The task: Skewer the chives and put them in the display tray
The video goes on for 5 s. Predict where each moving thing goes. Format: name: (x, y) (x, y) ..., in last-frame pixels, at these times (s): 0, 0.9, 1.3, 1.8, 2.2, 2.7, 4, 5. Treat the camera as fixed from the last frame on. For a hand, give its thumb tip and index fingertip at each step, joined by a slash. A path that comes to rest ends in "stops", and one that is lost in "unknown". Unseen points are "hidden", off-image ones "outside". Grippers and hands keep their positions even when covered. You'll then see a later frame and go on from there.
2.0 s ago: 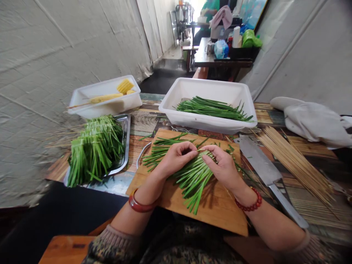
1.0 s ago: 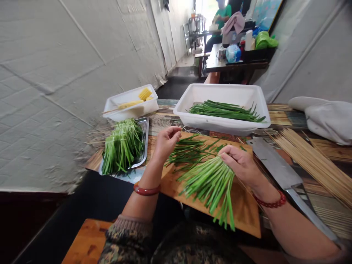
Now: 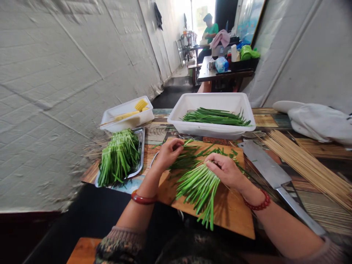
bamboo skewer of chives: (201, 183) (203, 172) (203, 172) (203, 172) (203, 172) (202, 177) (201, 179) (200, 179)
chive stalk: (186, 144) (204, 147) (205, 148) (206, 148) (207, 149) hidden hidden hidden
left hand: (183, 148)/(184, 148) (201, 150)/(201, 153) (201, 151)/(201, 154) (201, 151)/(201, 154) (202, 153)/(202, 157) (185, 141)/(187, 142) (184, 160)/(185, 158) (190, 151)/(190, 153)
right hand: (207, 163)/(206, 168) (209, 153)/(203, 154) (209, 153)/(202, 153) (209, 154)/(203, 153) (209, 154)/(208, 144) (207, 157)/(206, 158) (206, 160)/(205, 160) (205, 160)/(201, 158)

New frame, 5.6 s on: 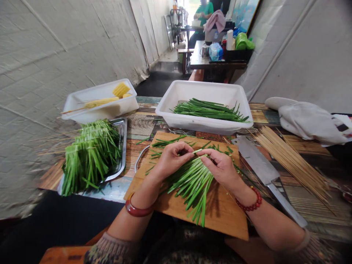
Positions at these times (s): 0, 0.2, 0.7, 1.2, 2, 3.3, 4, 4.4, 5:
left hand: (194, 154)/(193, 156) (193, 153)/(193, 156) (193, 153)/(193, 156) (194, 154)/(195, 158) (186, 146)/(189, 148) (192, 153)/(190, 156) (194, 153)/(194, 156) stops
right hand: (202, 157)/(196, 156) (202, 157)/(196, 155) (203, 157)/(197, 155) (204, 157)/(199, 149) (203, 158)/(200, 156) (202, 158)/(196, 156) (202, 157)/(197, 155) (203, 157)/(198, 154) (203, 157)/(200, 149)

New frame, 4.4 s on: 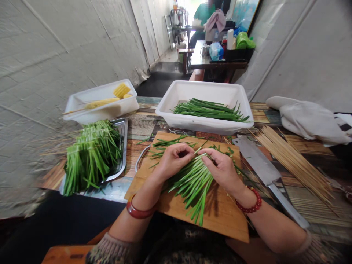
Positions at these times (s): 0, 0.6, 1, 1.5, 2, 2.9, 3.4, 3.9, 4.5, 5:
bamboo skewer of chives: (195, 180) (195, 180) (194, 179) (194, 181) (194, 182) (194, 181) (195, 185) (195, 188) (196, 186) (195, 183)
left hand: (194, 154)/(194, 158) (194, 155)/(194, 158) (195, 155)/(196, 158) (197, 155)/(195, 159) (198, 155)/(194, 160) (200, 157)/(196, 162) (200, 161)/(196, 167) (164, 136)/(166, 140) (174, 154)/(176, 158) (189, 152)/(188, 153)
right hand: (203, 157)/(198, 155) (203, 157)/(200, 149) (204, 158)/(199, 150) (202, 160)/(197, 149) (202, 161)/(196, 150) (202, 158)/(199, 153) (201, 160)/(201, 157) (203, 164)/(204, 165) (202, 162)/(199, 162) (201, 160)/(198, 160)

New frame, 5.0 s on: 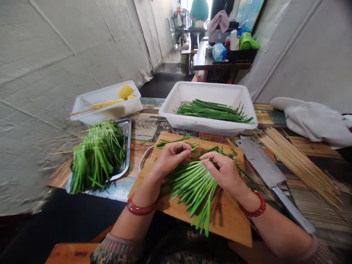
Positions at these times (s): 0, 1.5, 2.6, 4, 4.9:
bamboo skewer of chives: (197, 184) (198, 184) (198, 185) (200, 163) (211, 167)
chive stalk: (192, 150) (200, 154) (201, 156) hidden hidden
left hand: (192, 152)/(191, 154) (200, 157)/(198, 161) (200, 159)/(197, 163) (197, 151)/(197, 150) (222, 152)/(210, 159)
right hand: (204, 160)/(201, 161) (206, 159)/(201, 159) (205, 160)/(201, 150) (224, 155)/(216, 157) (231, 153)/(224, 157)

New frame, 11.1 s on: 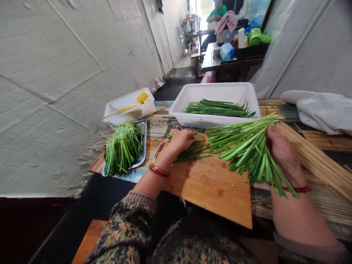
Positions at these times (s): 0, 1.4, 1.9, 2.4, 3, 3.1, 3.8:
bamboo skewer of chives: (249, 142) (251, 144) (239, 150) (227, 156) (209, 160) (207, 157) (206, 156)
small bunch of loose chives: (190, 152) (185, 152) (189, 151) (174, 142) (194, 141) (192, 139) (179, 139)
left hand: (192, 140)/(193, 142) (187, 139)/(187, 143) (192, 140)/(191, 143) (187, 130)/(185, 130) (206, 132)/(208, 135) (207, 132)/(207, 136) (203, 138)/(205, 138)

